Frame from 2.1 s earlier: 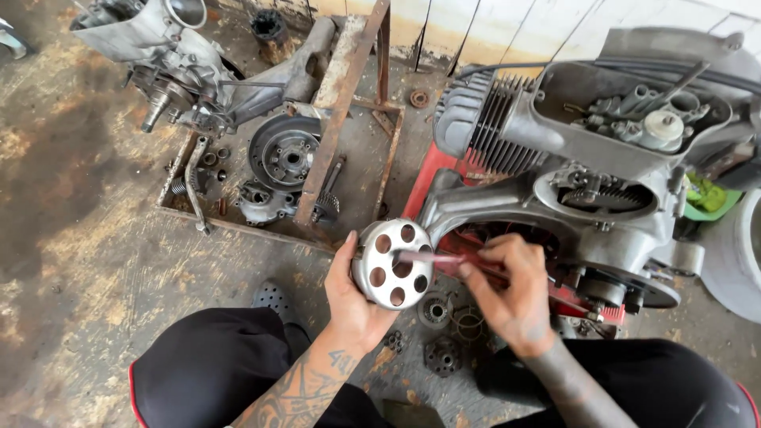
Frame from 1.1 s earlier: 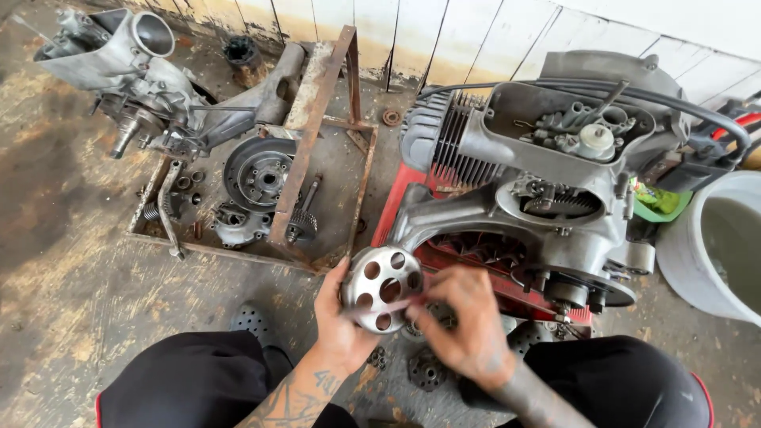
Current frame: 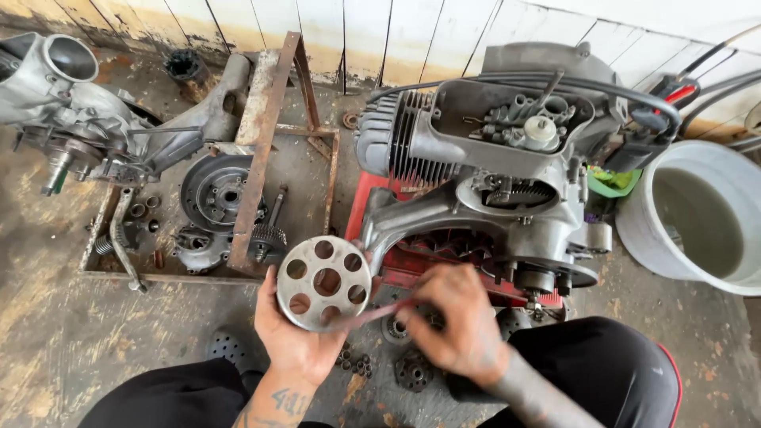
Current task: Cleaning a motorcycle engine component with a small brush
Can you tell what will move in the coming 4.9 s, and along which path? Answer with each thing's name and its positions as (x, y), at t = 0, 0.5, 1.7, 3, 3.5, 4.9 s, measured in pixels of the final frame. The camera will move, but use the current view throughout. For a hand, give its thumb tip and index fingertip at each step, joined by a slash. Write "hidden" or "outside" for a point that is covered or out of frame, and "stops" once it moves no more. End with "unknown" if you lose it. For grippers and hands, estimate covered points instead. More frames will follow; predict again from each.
round metal clutch basket with holes: (323, 283) (325, 276) (317, 278) (324, 292) (333, 296) (359, 308)
small red-handled brush: (383, 311) (407, 270) (411, 268) (414, 275) (419, 273) (393, 277)
left hand: (272, 270)/(320, 242) (274, 264)/(323, 236) (269, 262)/(322, 237) (274, 267)/(337, 242) (283, 273)/(334, 256) (314, 282)/(354, 273)
right hand: (409, 308)/(419, 295) (420, 286)/(433, 275) (421, 283)/(435, 268) (428, 289)/(440, 273) (436, 283)/(450, 269) (415, 287)/(431, 271)

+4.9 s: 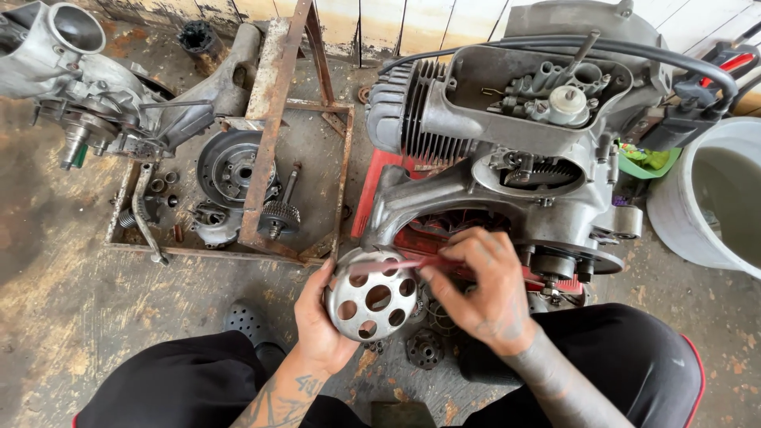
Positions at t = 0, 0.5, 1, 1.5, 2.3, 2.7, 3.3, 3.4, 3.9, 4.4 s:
round metal clutch basket with holes: (371, 294) (372, 287) (369, 282) (365, 280) (358, 272) (339, 268) (335, 271) (335, 271) (337, 275) (346, 284)
small red-handled brush: (407, 264) (400, 284) (400, 288) (403, 285) (394, 309) (399, 303) (419, 288) (423, 287) (426, 286) (435, 276)
left hand: (326, 266)/(367, 257) (335, 260)/(371, 262) (331, 255)/(363, 260) (324, 255)/(364, 251) (312, 252)/(360, 238) (291, 253)/(344, 227) (288, 252)/(350, 223) (288, 251)/(351, 224) (290, 255)/(351, 226) (297, 254)/(365, 232)
right hand: (430, 274)/(447, 259) (421, 291)/(438, 274) (418, 295)/(433, 280) (423, 295)/(435, 279) (422, 310)/(433, 290) (426, 302)/(440, 288) (439, 299)/(454, 283) (443, 294)/(460, 278) (451, 288)/(467, 275) (458, 281)/(474, 268)

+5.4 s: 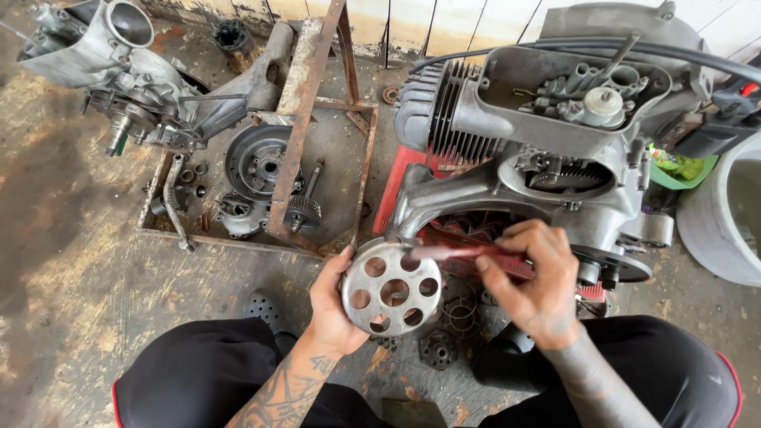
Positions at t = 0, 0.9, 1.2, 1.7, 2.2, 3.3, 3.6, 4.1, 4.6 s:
round metal clutch basket with holes: (391, 287) (395, 291) (396, 287) (398, 287) (395, 283) (371, 264) (370, 266) (377, 270) (383, 277)
small red-handled brush: (466, 252) (457, 254) (460, 252) (450, 263) (438, 272) (432, 291) (442, 281) (462, 256) (429, 293)
left hand: (343, 252)/(393, 248) (368, 236)/(401, 264) (370, 245)/(403, 253) (377, 258)/(409, 247) (368, 250)/(403, 252) (322, 227)/(351, 236) (323, 228)/(355, 239) (330, 235)/(359, 245) (337, 251)/(376, 240)
right hand: (482, 268)/(500, 257) (469, 263)/(489, 254) (472, 261)/(493, 254) (468, 275)/(486, 264) (455, 282)/(470, 268) (450, 290)/(468, 277) (460, 284)/(476, 270) (466, 273)/(484, 263) (454, 296)/(468, 277)

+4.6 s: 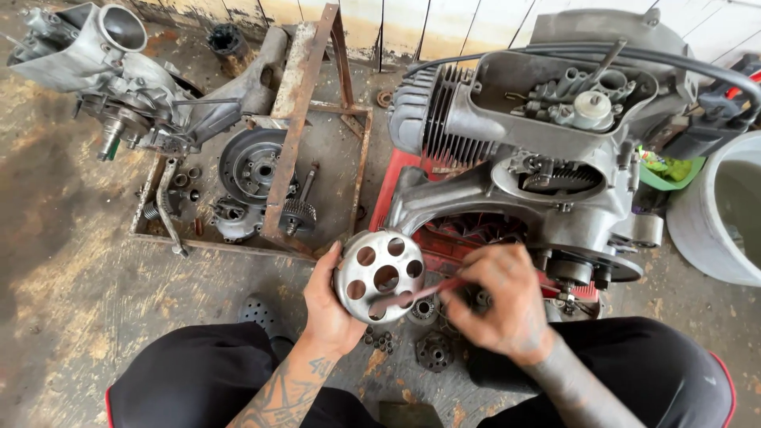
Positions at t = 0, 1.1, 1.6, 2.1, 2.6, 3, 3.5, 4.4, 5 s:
round metal clutch basket with holes: (379, 276) (395, 287) (380, 270) (374, 267) (364, 261) (367, 263) (375, 270) (374, 276) (379, 278)
small red-handled brush: (426, 291) (426, 283) (425, 273) (436, 271) (435, 277) (439, 282) (442, 273) (444, 283) (462, 261)
left hand: (333, 250)/(372, 239) (359, 260)/(388, 260) (337, 247)/(374, 237) (326, 245)/(365, 236) (318, 220)/(346, 231) (312, 226)/(348, 236) (325, 244)/(367, 235) (328, 235)/(361, 246) (335, 226)/(360, 251)
right hand: (450, 295)/(465, 275) (442, 287)/(456, 275) (443, 290)/(455, 273) (447, 291)/(459, 278) (444, 287)/(461, 278) (458, 282)/(474, 272) (463, 278)/(481, 266) (465, 278)/(483, 268) (473, 272)/(494, 264)

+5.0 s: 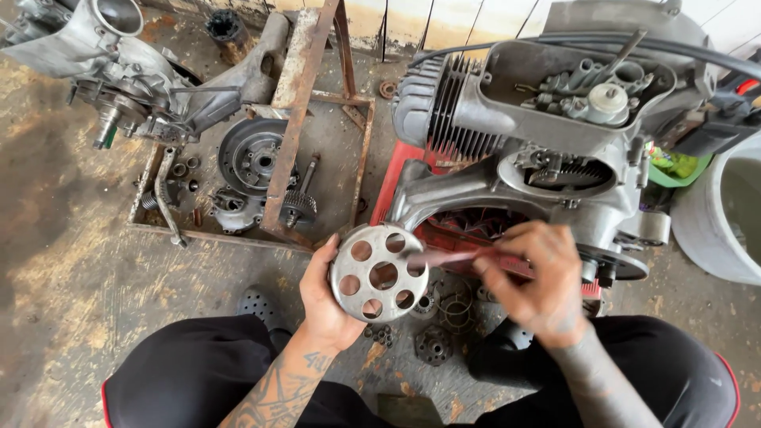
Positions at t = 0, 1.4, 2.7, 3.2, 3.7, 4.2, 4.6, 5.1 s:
round metal clutch basket with holes: (379, 272) (371, 260) (371, 259) (370, 257) (375, 259) (385, 268) (391, 270) (394, 276)
small red-handled brush: (464, 256) (453, 251) (443, 269) (438, 280) (424, 277) (410, 291) (424, 263) (437, 256)
left hand: (334, 219)/(360, 246) (327, 215)/(359, 225) (326, 219)/(360, 226) (321, 234)/(361, 225) (328, 235)/(364, 228) (343, 239)/(377, 237) (351, 240)/(391, 237) (353, 244)/(395, 241)
right hand: (475, 266)/(496, 259) (466, 255)/(483, 246) (460, 272)/(477, 260) (457, 287)/(474, 274) (441, 291)/(456, 276) (429, 296)/(443, 279) (440, 280)/(454, 264) (442, 274)/(457, 262)

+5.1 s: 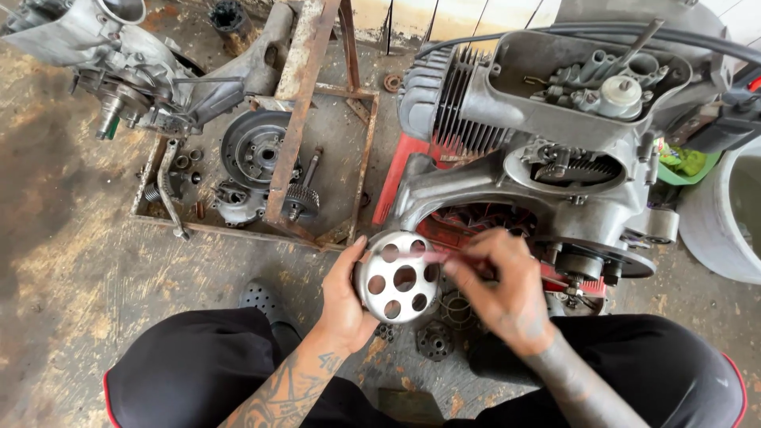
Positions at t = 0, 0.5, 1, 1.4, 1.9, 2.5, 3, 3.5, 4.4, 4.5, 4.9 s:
round metal clutch basket with holes: (398, 276) (391, 272) (389, 273) (381, 265) (373, 261) (370, 254) (376, 261) (380, 261) (391, 269) stops
small red-handled brush: (442, 257) (432, 271) (455, 258) (450, 266) (430, 287) (423, 298) (423, 288) (428, 277) (407, 286) (425, 262) (420, 270)
left hand: (358, 243)/(400, 240) (348, 242)/(392, 235) (342, 241)/(385, 236) (333, 238)/(375, 231) (324, 236)/(363, 227) (320, 232)/(360, 223) (329, 222)/(363, 230) (335, 235)/(374, 230) (349, 238)/(392, 235) stops
right hand: (447, 275)/(463, 264) (452, 275)/(471, 264) (467, 264)/(485, 254) (467, 271)/(484, 260) (459, 290)/(471, 276) (451, 300)/(464, 286) (444, 290)/(461, 275) (446, 291)/(460, 275) (433, 291)/(448, 275) (439, 281)/(455, 268) (441, 277)/(460, 266)

